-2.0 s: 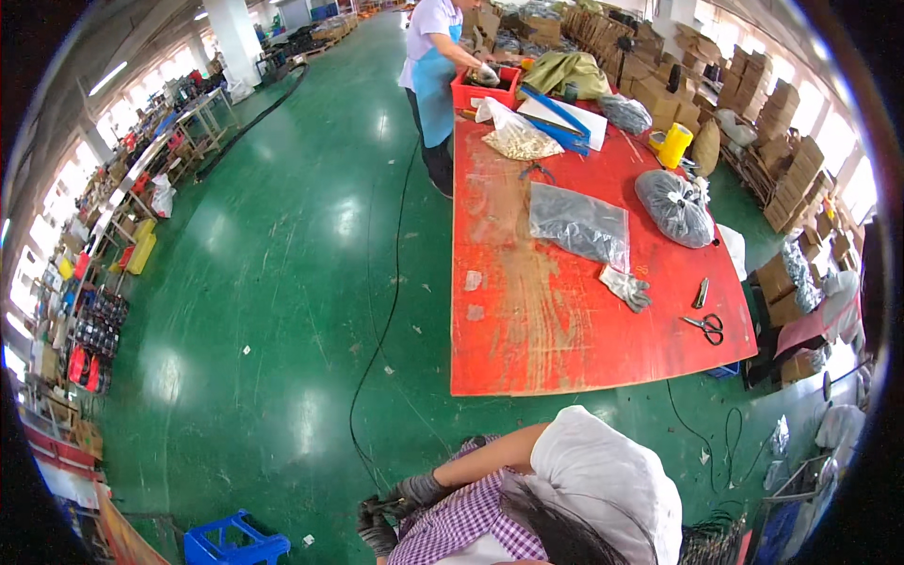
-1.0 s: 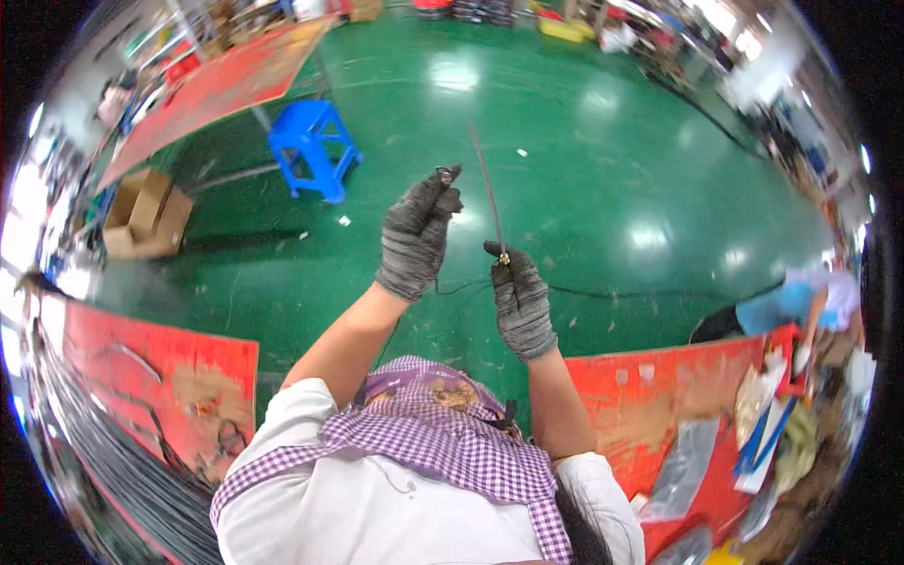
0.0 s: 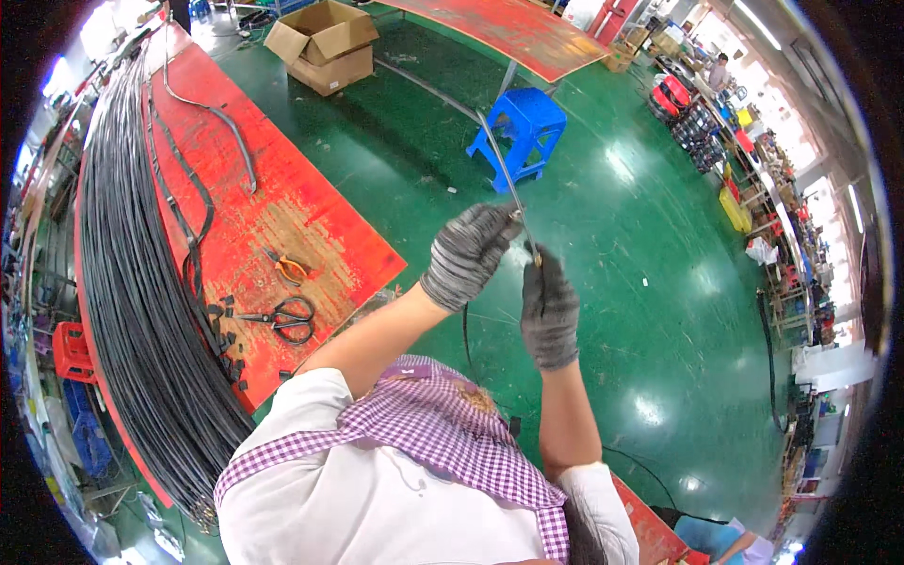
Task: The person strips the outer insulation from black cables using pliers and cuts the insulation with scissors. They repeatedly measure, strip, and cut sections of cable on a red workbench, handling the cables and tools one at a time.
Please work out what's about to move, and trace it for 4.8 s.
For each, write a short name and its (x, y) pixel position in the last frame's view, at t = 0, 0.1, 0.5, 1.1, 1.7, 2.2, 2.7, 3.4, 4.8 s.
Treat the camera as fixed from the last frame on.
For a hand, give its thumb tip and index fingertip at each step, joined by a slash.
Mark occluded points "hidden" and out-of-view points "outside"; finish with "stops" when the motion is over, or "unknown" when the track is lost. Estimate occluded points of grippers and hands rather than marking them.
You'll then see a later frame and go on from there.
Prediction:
black cables with brass fitting and metal rod end: (534, 254) (521, 239) (552, 283) (603, 325) (596, 341) (607, 334) (630, 341) (646, 329) (442, 333)
left hand: (506, 227)/(509, 207) (509, 247)/(514, 231) (542, 297)/(544, 283) (567, 447)/(571, 427) (567, 374)/(563, 353) (596, 364)/(588, 352) (614, 372)/(614, 358) (634, 361)/(630, 341) (450, 358)/(434, 336)
right hand: (532, 272)/(531, 255) (533, 256)/(532, 236) (561, 297)/(550, 277) (604, 332)/(597, 325) (598, 350)/(587, 341) (606, 345)/(597, 330) (627, 350)/(619, 335) (650, 346)/(635, 333) (446, 342)/(436, 339)

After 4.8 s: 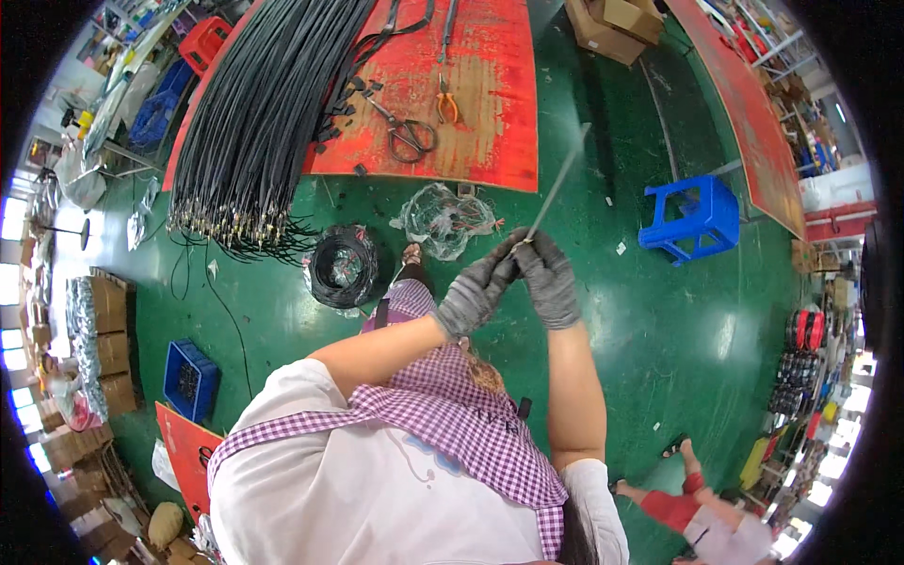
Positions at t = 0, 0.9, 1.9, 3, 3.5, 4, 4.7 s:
black cables with brass fitting and metal rod end: (527, 240) (386, 117) (409, 131) (489, 110) (496, 101) (480, 90) (431, 112)
pull wire with green cord loop: hidden (439, 73) (465, 88) (469, 105) (469, 105) (463, 98) (453, 87)
left hand: (510, 266)/(516, 237) (384, 122)/(390, 127) (409, 137)/(418, 143) (483, 110)/(489, 124) (489, 101)/(493, 114) (478, 95)/(480, 107) (428, 114)/(431, 126)
right hand: (523, 248)/(517, 239) (431, 83)/(445, 84) (466, 107)/(476, 104) (495, 129)/(502, 127) (496, 115)/(501, 113) (485, 85)/(491, 89) (473, 71)/(458, 77)

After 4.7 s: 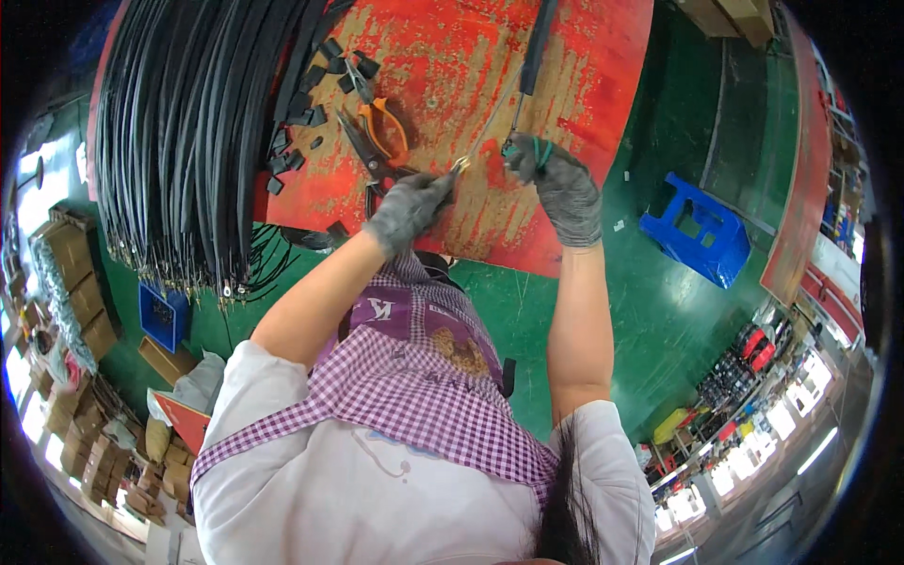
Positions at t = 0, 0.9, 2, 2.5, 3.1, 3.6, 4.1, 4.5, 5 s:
black cables with brass fitting and metal rod end: (459, 167) (468, 187) (562, 299) (563, 302) (522, 302) (501, 202) (509, 189) (507, 201) (509, 205)
black insulation sleeve: (538, 47) (538, 47) (538, 47) (538, 47) (598, 28) (573, 11) outside outside outside
pull wire with green cord loop: (511, 144) (478, 168) (549, 225) (576, 208) (537, 188) (491, 157) (510, 121) (514, 111) (516, 111)
left hand: (453, 180)/(453, 191) (457, 204)/(460, 214) (530, 314)/(543, 297) (513, 320)/(530, 297) (584, 38)/(580, 58) (554, 28)/(544, 50) (565, 8)/(552, 28) (568, 6)/(555, 25) (574, 5)/(558, 27)
right hand: (562, 161)/(529, 138) (477, 201)/(465, 178) (547, 318)/(547, 288) (549, 327)/(555, 302) (525, 315)/(502, 326) (498, 215)/(477, 225) (496, 214)/(495, 208) (499, 214)/(491, 221) (503, 220)/(491, 226)

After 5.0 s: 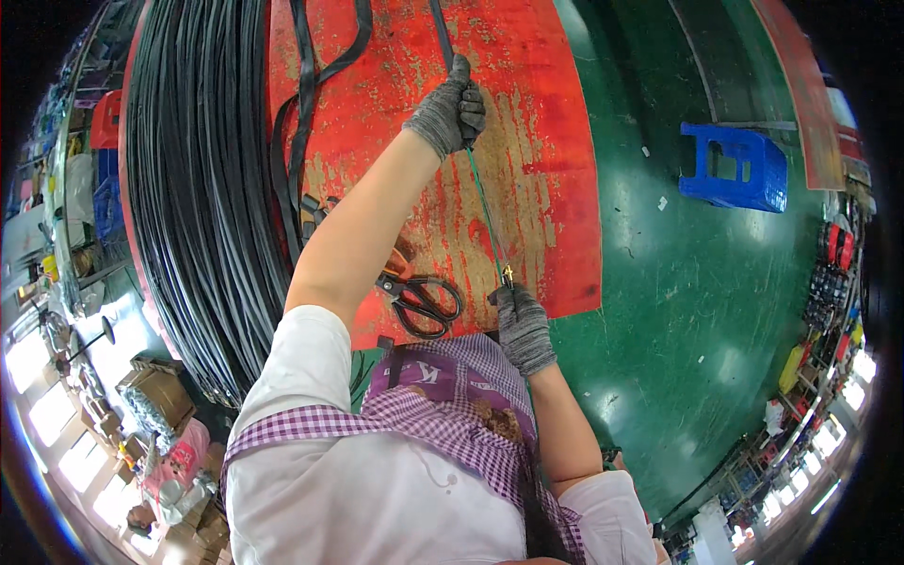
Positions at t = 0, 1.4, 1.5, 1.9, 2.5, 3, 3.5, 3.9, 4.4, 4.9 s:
black cables with brass fitting and metal rod end: (507, 275) (509, 186) (503, 177) (503, 161) (512, 243) (507, 233) (521, 234) (506, 319) (502, 315) (517, 257)
black insulation sleeve: (445, 42) (458, 23) (460, 13) (469, 17) (504, 121) (514, 114) (524, 123) (534, 140) (540, 126) (530, 127)
pull wire with green cord loop: (479, 184) hidden hidden hidden hidden hidden hidden (507, 244) (503, 219) hidden
left hand: (460, 59)/(462, 91) (462, 43)/(478, 67) (472, 34)/(480, 56) (491, 35)/(485, 56) (514, 147)/(511, 184) (519, 128)/(518, 168) (533, 143)/(529, 181) (538, 160)/(539, 188) (532, 133)/(533, 158) (531, 149)/(531, 176)
right hand: (505, 292)/(500, 300) (514, 196)/(498, 215) (508, 188)/(494, 206) (496, 168)/(489, 181) (507, 274)/(512, 265) (507, 258)/(511, 252) (520, 229)/(511, 235) (529, 228)/(516, 245) (535, 221)/(524, 239) (513, 275)/(505, 282)

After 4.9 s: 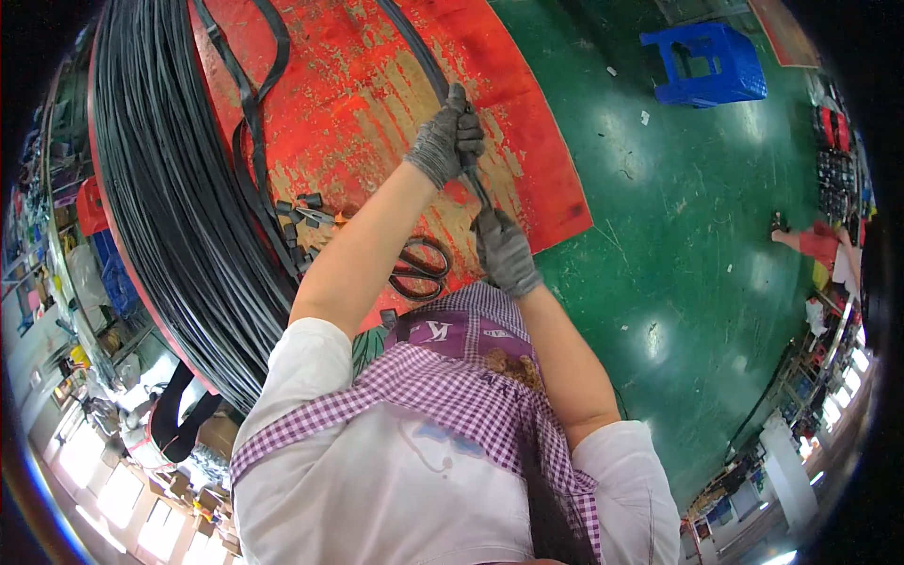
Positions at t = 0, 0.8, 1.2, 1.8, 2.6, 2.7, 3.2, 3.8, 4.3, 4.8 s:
black cables with brass fitting and metal rod end: (480, 194) (476, 171) (502, 229) (470, 230) (498, 245) (497, 244) (497, 235) (498, 225) (503, 257) (496, 252)
black insulation sleeve: (427, 64) (425, 61) (440, 68) (405, 35) (426, 54) (427, 55) (432, 51) (439, 86) (438, 85) (428, 86)
orange-handled pliers: (333, 219) (333, 219) (333, 219) (333, 219) (333, 219) (333, 219) (329, 230) (510, 203) (491, 200) (481, 181)
left hand: (458, 88)/(467, 113) (454, 96)/(468, 117) (448, 91)/(478, 113) (432, 58)/(439, 86) (462, 88)/(481, 102) (466, 97)/(483, 112) (493, 166)/(507, 163) (480, 154)/(477, 133) (476, 160)/(471, 139) (477, 166)/(467, 142)
right hand: (480, 211)/(477, 222) (477, 184)/(479, 180) (463, 145)/(466, 160) (447, 144)/(443, 154) (462, 155)/(464, 149) (465, 157)/(469, 146) (356, 224)/(357, 204) (530, 232)/(528, 207) (509, 206)/(496, 204) (491, 192)/(486, 189)

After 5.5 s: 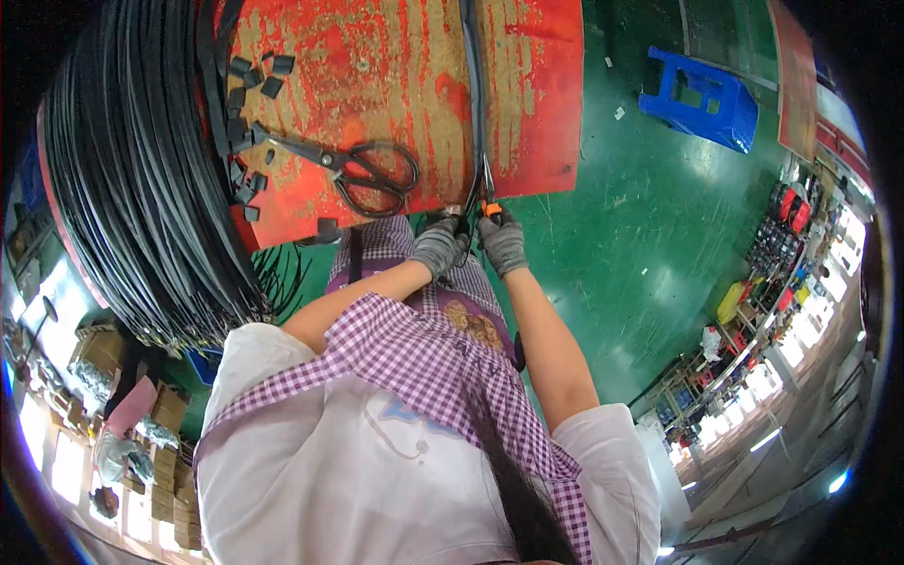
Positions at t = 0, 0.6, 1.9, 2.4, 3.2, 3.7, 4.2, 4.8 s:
black cables with brass fitting and metal rod end: (469, 205) (454, 195) (469, 200) (477, 211) (446, 260) (413, 246) (421, 228) (428, 252)
black insulation sleeve: (476, 85) (486, 99) (489, 114) (490, 114) (505, 91) (501, 96) (499, 92) (489, 89)
orange-handled pliers: (490, 205) (490, 177) (492, 196) (494, 190) (469, 165) (444, 145) stops
left hand: (463, 233)/(459, 223) (432, 224)/(424, 214) (464, 246)/(456, 244) (471, 265)/(464, 264) (442, 265)/(438, 261) (446, 271)/(443, 270) (458, 259)/(454, 256) (457, 271)/(452, 259)
right hand: (480, 221)/(482, 211) (481, 177)/(481, 183) (483, 197)/(487, 194) (487, 181)/(486, 191) (465, 189)/(458, 179) (440, 186)/(438, 178) (438, 184)/(438, 174) (444, 180)/(437, 173)

